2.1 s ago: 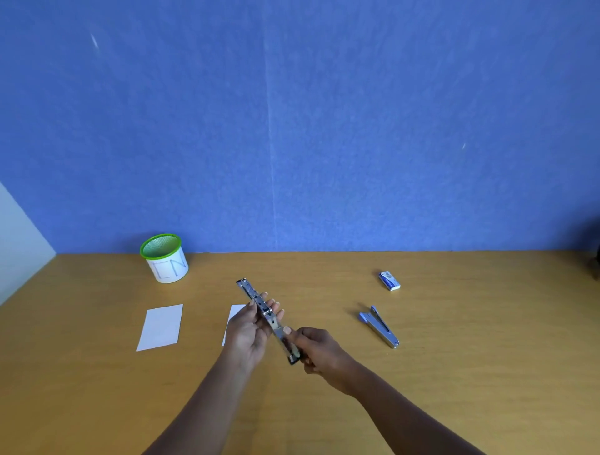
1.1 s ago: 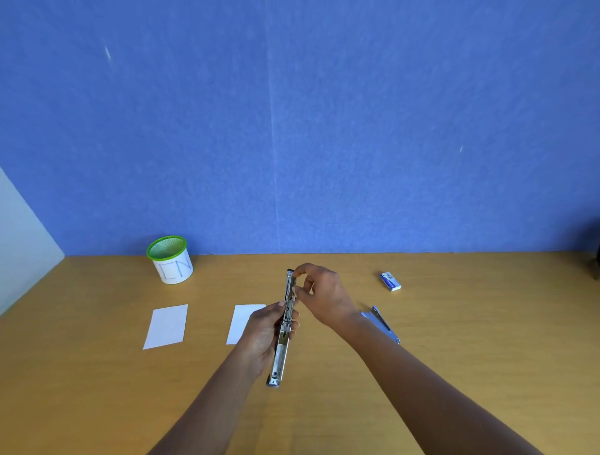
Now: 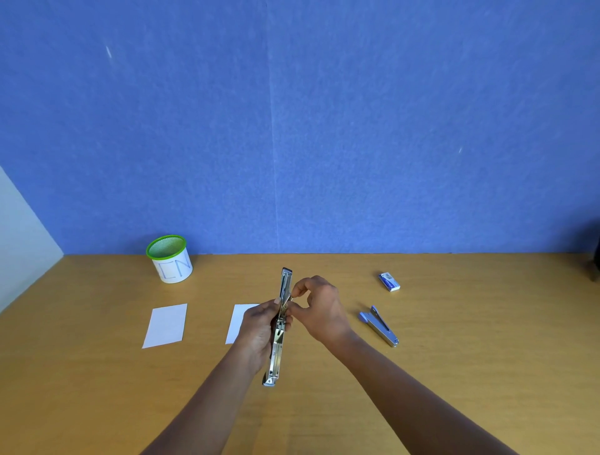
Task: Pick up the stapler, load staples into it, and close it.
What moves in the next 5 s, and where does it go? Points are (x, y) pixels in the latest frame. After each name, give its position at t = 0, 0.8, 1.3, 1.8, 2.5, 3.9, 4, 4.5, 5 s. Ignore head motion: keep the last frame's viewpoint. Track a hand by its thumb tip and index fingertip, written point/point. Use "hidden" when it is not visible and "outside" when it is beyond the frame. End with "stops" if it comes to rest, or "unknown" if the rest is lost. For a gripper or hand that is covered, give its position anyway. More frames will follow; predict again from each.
silver stapler with black tip: (279, 326) (271, 326) (276, 332) (277, 335) (278, 337) (282, 342) (282, 345) (279, 349) (279, 350)
small strip of staples: hidden hidden (327, 321) (322, 317) (305, 306) hidden hidden hidden hidden
left hand: (280, 300)/(292, 307) (273, 305)/(287, 304) (280, 306)/(295, 308) (283, 309)/(298, 312) (284, 311)/(298, 314) (291, 316)/(302, 324) (290, 318)/(302, 325) (287, 323)/(299, 332) (291, 325)/(305, 332)
right hand: (287, 300)/(291, 297) (274, 305)/(283, 316) (326, 322)/(315, 310) (324, 307)/(310, 308) (306, 304)/(303, 303) (300, 309)/(297, 308) (298, 309)/(297, 311) (310, 324)/(289, 323) (317, 308)/(297, 307)

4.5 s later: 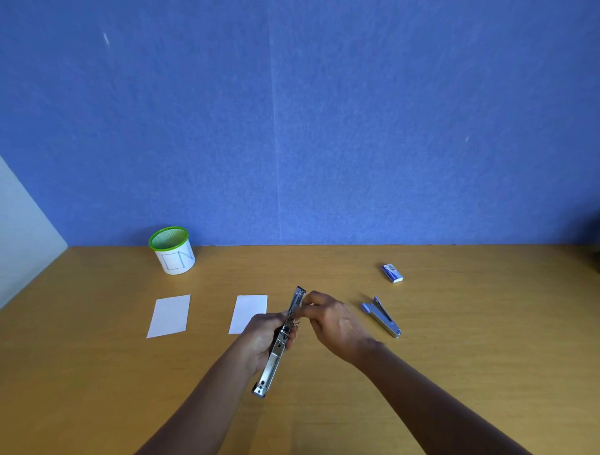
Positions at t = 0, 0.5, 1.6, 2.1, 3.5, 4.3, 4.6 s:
silver stapler with black tip: (281, 340) (282, 340) (279, 337) (279, 339) (282, 338) (274, 324) (279, 299)
left hand: (290, 313)/(301, 322) (293, 316)/(307, 323) (285, 313)/(295, 318) (287, 313)/(299, 317) (289, 312)/(302, 318) (268, 301)/(280, 302) (280, 306)/(292, 302)
right hand: (313, 315)/(292, 314) (320, 299)/(300, 298) (292, 309)/(295, 303) (297, 305)/(292, 299) (295, 310)/(297, 288) (280, 343)/(275, 320) (282, 318)/(281, 311)

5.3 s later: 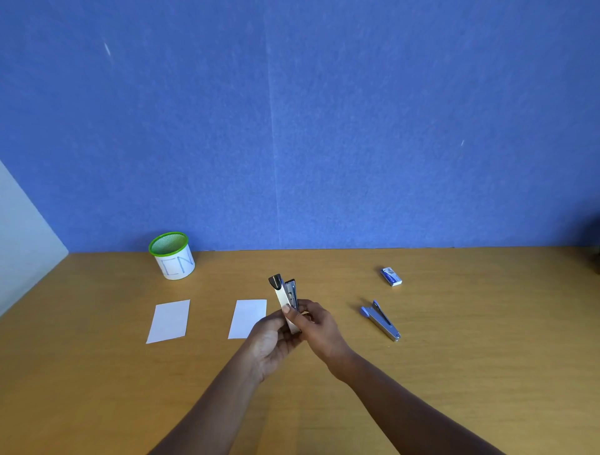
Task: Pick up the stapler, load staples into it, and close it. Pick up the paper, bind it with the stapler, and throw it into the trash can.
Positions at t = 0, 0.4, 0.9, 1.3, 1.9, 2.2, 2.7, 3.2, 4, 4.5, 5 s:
silver stapler with black tip: (288, 302) (291, 300) (291, 302) (290, 305) (287, 303) (287, 305) (292, 309) (293, 312) (307, 327) stops
left hand: (297, 309)/(310, 307) (287, 311)/(296, 320) (281, 292)/(294, 295) (282, 298)/(289, 303) (286, 299)/(288, 297) (287, 300)/(287, 299) (294, 305)/(295, 302) (298, 305)/(301, 310) (252, 320)/(241, 318) (249, 321)/(216, 322) (248, 338)/(221, 329)
right hand: (281, 306)/(282, 306) (289, 310)/(284, 304) (290, 312)/(284, 308) (287, 315)/(281, 312) (284, 311)/(281, 313) (284, 312)/(283, 318) (287, 315)/(288, 332) (287, 318)/(283, 331) (302, 326)/(300, 326) stops

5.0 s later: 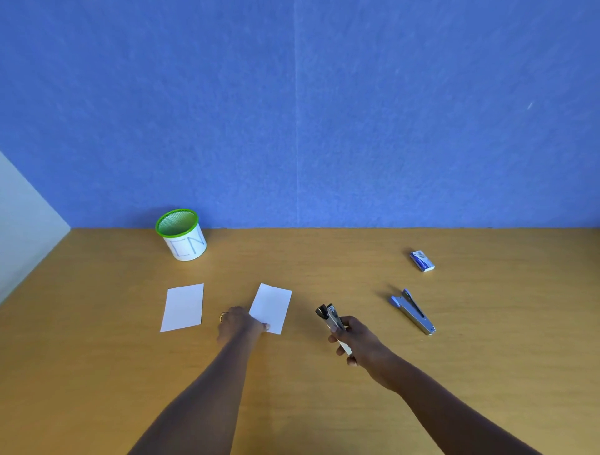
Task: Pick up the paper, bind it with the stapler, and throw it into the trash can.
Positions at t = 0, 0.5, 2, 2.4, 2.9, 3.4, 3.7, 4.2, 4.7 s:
silver stapler with black tip: (335, 326) (341, 341) (369, 325) (374, 324) (373, 322) (369, 322) stops
small white paper sheet: (270, 309) (284, 305) (374, 317) (382, 319) (382, 317) (380, 321) (377, 318) stops
left hand: (268, 328)/(239, 317) (273, 313)/(269, 316) (332, 297)/(328, 296) (337, 301)/(334, 299) (342, 287)/(341, 292) (369, 294)/(357, 286) (363, 285)/(353, 283) (364, 283)/(355, 281) (360, 277)/(352, 281)
right hand: (330, 326)/(328, 323) (331, 332)/(328, 338) (354, 294)/(340, 293) (359, 291)/(346, 287) (354, 291)/(347, 288) (345, 289)/(343, 297) (348, 288)/(348, 295) (346, 287)/(342, 292) (344, 286)/(340, 296)

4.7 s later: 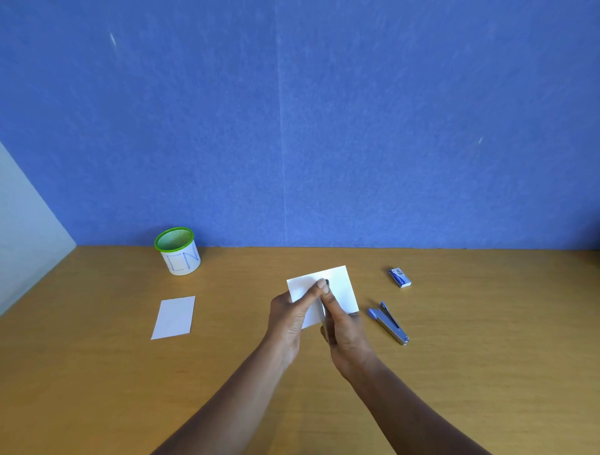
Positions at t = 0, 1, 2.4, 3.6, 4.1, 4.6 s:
silver stapler with black tip: (327, 311) (336, 313) (348, 337) stops
small white paper sheet: (322, 296) (296, 304) (297, 303) (359, 132) (359, 134) (339, 121)
left hand: (327, 280)/(323, 285) (280, 288)/(286, 297) (290, 293)/(290, 292) (338, 95)/(358, 112) (336, 93)/(360, 108) (312, 88)/(335, 116)
right hand: (312, 286)/(312, 299) (340, 292)/(322, 305) (339, 293)/(343, 311) (360, 98)/(370, 95) (375, 105)/(371, 91) (360, 113)/(355, 100)

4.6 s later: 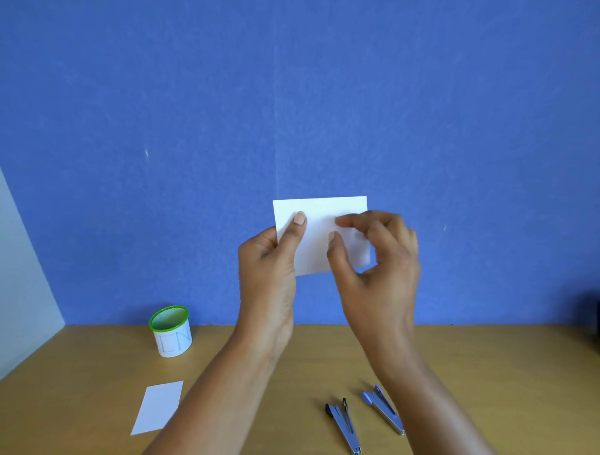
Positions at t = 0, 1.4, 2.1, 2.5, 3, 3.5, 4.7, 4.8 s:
small white paper sheet: (322, 235) (330, 248) (299, 269) (264, 312) (210, 328) (174, 303) (169, 321) (168, 320)
left hand: (303, 213)/(320, 232) (304, 242)/(285, 204) (280, 256)/(273, 240) (255, 310)/(253, 305) (168, 356)/(168, 356) (142, 366)/(130, 354) (145, 373)/(135, 376) (145, 373)/(135, 376)
right hand: (336, 232)/(333, 219) (335, 241)/(330, 242) (316, 270)/(311, 259) (280, 304)/(273, 294) (237, 308)/(213, 310) (196, 288)/(178, 291) (177, 313)/(170, 306) (176, 314)/(171, 304)

